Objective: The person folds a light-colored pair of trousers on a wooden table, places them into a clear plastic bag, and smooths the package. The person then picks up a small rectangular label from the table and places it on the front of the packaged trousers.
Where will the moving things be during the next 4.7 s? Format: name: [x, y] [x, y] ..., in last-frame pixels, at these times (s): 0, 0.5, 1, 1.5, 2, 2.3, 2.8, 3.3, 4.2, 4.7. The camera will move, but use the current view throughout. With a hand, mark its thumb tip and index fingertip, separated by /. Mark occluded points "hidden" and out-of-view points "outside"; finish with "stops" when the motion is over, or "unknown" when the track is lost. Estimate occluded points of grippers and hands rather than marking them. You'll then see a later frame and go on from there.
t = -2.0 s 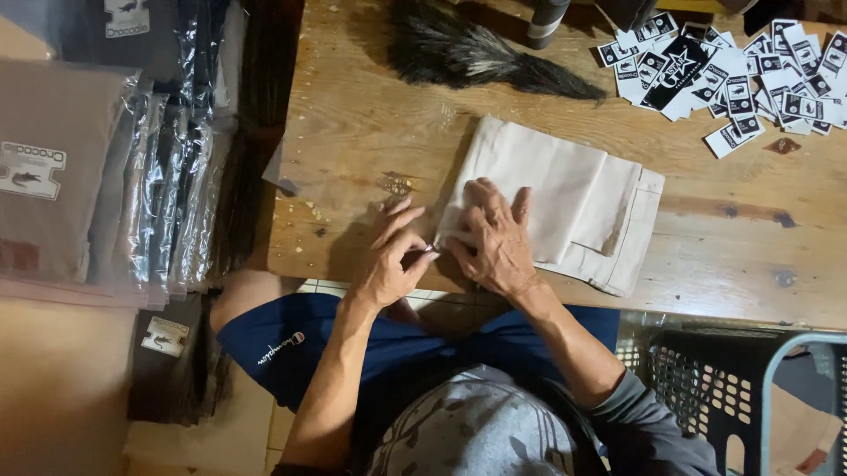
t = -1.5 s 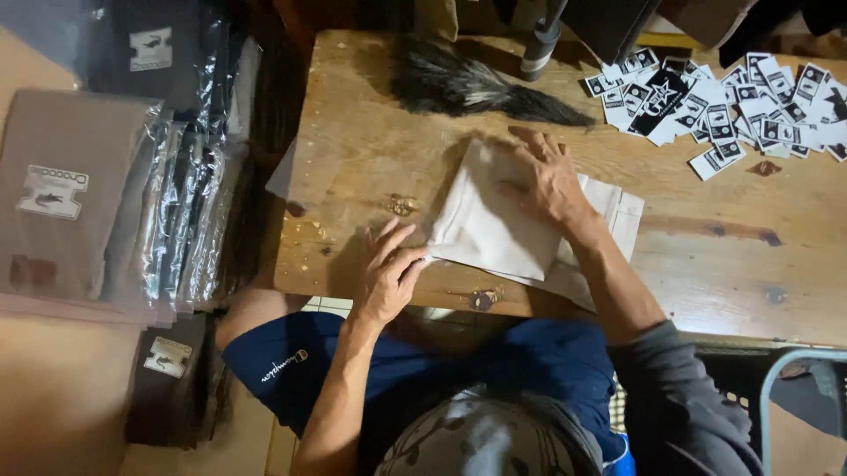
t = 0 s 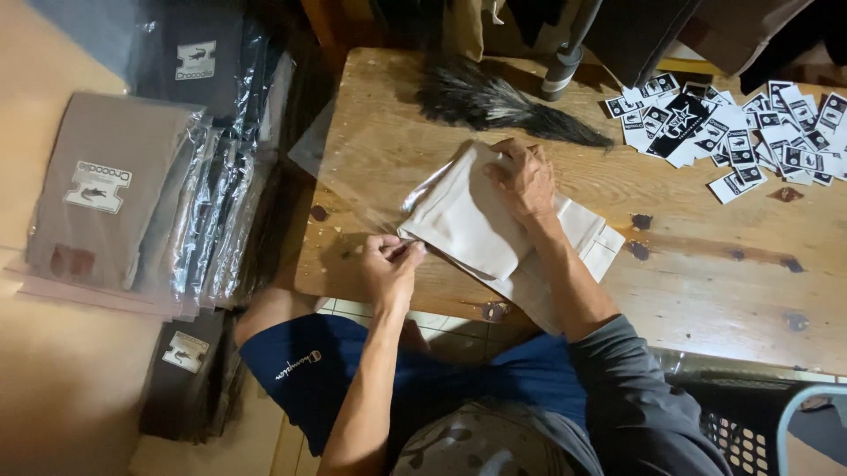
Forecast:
folded cream trousers: [510, 231] [510, 232] [509, 231] [491, 224] [492, 224] [493, 224] [495, 227] [490, 226] [454, 205] [431, 195]
left hand: [422, 240]/[397, 237] [434, 253]/[420, 248] [434, 255]/[423, 252] [419, 245]/[408, 243] [428, 250]/[416, 248] [431, 251]/[420, 249] [436, 256]/[425, 253] stops
right hand: [490, 172]/[497, 150] [491, 170]/[499, 146] [490, 169]/[498, 155] [473, 156]/[486, 148] [474, 163]/[485, 143] [489, 169]/[493, 144] [493, 172]/[503, 155] [524, 273]/[536, 214] [483, 248]/[486, 210] [465, 219]/[470, 192]

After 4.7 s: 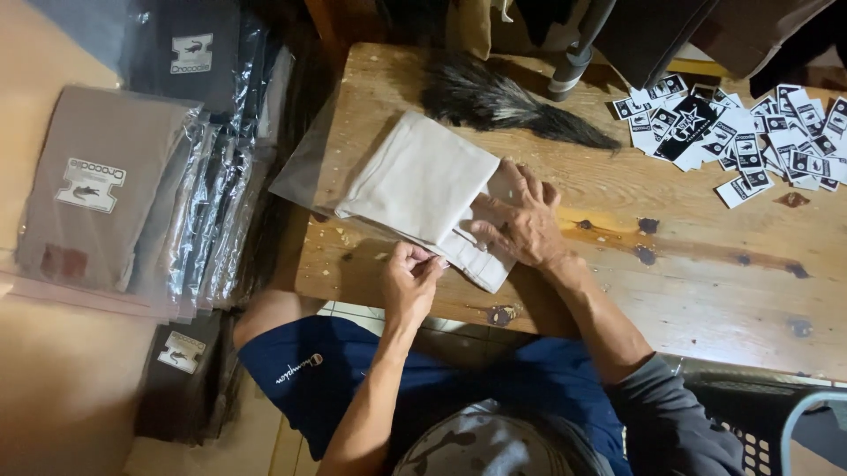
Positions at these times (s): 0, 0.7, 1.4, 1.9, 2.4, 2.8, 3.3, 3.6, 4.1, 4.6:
folded cream trousers: [435, 198] [424, 201] [437, 232] [436, 234] [425, 208] [413, 204] [416, 209] [412, 212] [403, 199] [391, 187]
clear plastic bag: [384, 175] [382, 174] [414, 194] [413, 197] [405, 188] [393, 191] [400, 191] [396, 193] stops
left hand: [440, 261]/[427, 257] [422, 261]/[408, 256] [412, 274]/[392, 262] [411, 278]/[393, 264] [411, 279]/[375, 239] [411, 281]/[377, 238] [399, 290]/[370, 248] stops
right hand: [471, 224]/[475, 195] [463, 201]/[464, 160] [495, 242]/[508, 225] [487, 318]/[485, 245] [483, 272]/[485, 193] [481, 258]/[477, 183] [487, 251]/[483, 212] [465, 287]/[475, 228] [443, 272]/[448, 259] [434, 256]/[441, 248]

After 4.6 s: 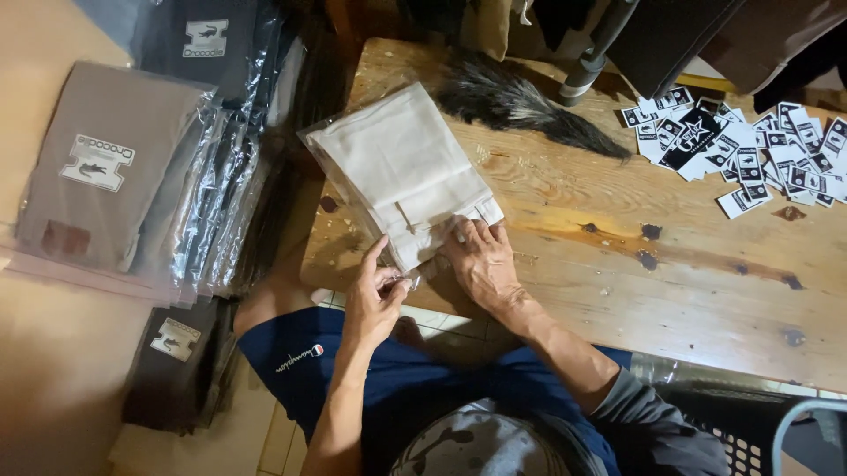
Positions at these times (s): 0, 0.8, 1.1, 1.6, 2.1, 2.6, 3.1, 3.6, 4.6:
folded cream trousers: [405, 176] [394, 167] [389, 165] [401, 185] [458, 215] [460, 211] [460, 205] [462, 206] [523, 227]
clear plastic bag: [404, 181] [396, 177] [393, 177] [405, 194] [465, 221] [464, 215] [463, 211] [469, 214] [531, 233]
left hand: [406, 283]/[384, 235] [406, 283]/[386, 234] [405, 283]/[386, 234] [460, 298]/[456, 277] [490, 296]/[499, 265] [443, 198]/[431, 153] [450, 218]/[424, 155] [443, 238]/[420, 192] [506, 257]/[481, 207]
right hand: [441, 248]/[448, 241] [433, 249]/[431, 222] [429, 243]/[427, 217] [463, 250]/[453, 222] [576, 225]/[558, 213] [475, 197]/[484, 157] [470, 204]/[487, 159] [455, 233]/[475, 183] [518, 254]/[541, 208]

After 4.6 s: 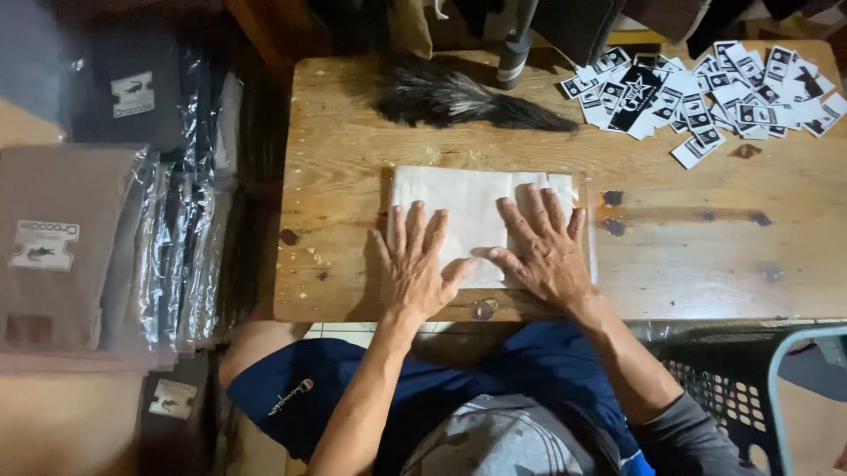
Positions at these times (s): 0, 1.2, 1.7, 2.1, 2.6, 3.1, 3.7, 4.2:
folded cream trousers: [482, 227] [509, 224] [498, 228] [499, 230] [499, 227] [495, 231] [504, 176] [497, 200]
clear plastic bag: [491, 231] [515, 230] [507, 234] [506, 235] [507, 231] [505, 235] [509, 176] [505, 200]
left hand: [473, 260]/[441, 213] [491, 239]/[473, 173] [480, 222]/[461, 171] [444, 194]/[421, 157] [454, 252]/[432, 207] [413, 231]/[390, 190] [402, 192]/[399, 185] [455, 196]/[446, 162]
right hand: [486, 253]/[500, 202] [528, 223]/[549, 177] [479, 237]/[501, 192] [497, 234]/[515, 190] [512, 258]/[536, 206] [547, 215]/[565, 159] [605, 178]/[617, 175] [520, 204]/[528, 159]

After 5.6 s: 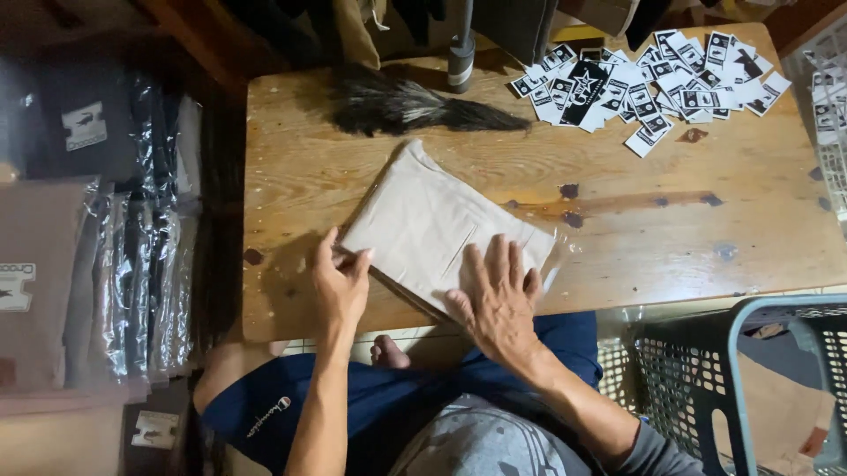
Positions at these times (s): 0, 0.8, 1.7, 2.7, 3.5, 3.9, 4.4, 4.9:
folded cream trousers: [443, 234] [397, 227] [450, 214] stops
clear plastic bag: [451, 238] [402, 234] [452, 222] stops
left hand: [368, 251]/[334, 230] [344, 225]/[336, 211] [407, 238]/[403, 216] [403, 262]/[397, 250] [433, 221]/[413, 179] [431, 223]/[405, 176] [422, 291]/[388, 229] [424, 295]/[391, 233]
right hand: [451, 289]/[471, 244] [416, 318]/[426, 251] [480, 307]/[483, 246] [482, 224]/[487, 192] [454, 228]/[475, 165] [499, 278]/[520, 203] [500, 284]/[518, 204] [551, 226]/[572, 195]

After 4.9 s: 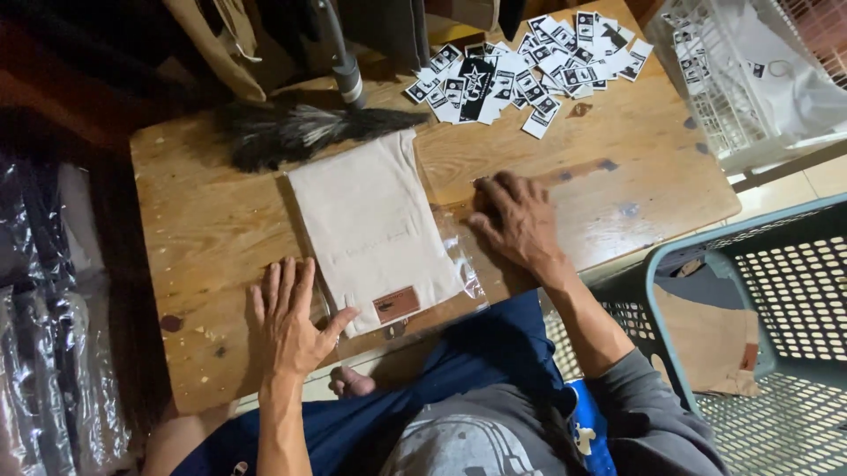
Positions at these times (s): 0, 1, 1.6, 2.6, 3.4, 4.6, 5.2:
left hand: [358, 315]/[310, 261] [357, 314]/[316, 268] [357, 312]/[320, 268] [464, 301]/[461, 285] [618, 369]/[619, 371] [551, 456]/[562, 438] [366, 328]/[370, 314]
right hand: [470, 219]/[482, 184] [500, 130]/[526, 103] [545, 123]/[557, 118] [472, 165]/[475, 151] [466, 141]/[477, 142] [470, 137]/[482, 139] [461, 143]/[471, 139]

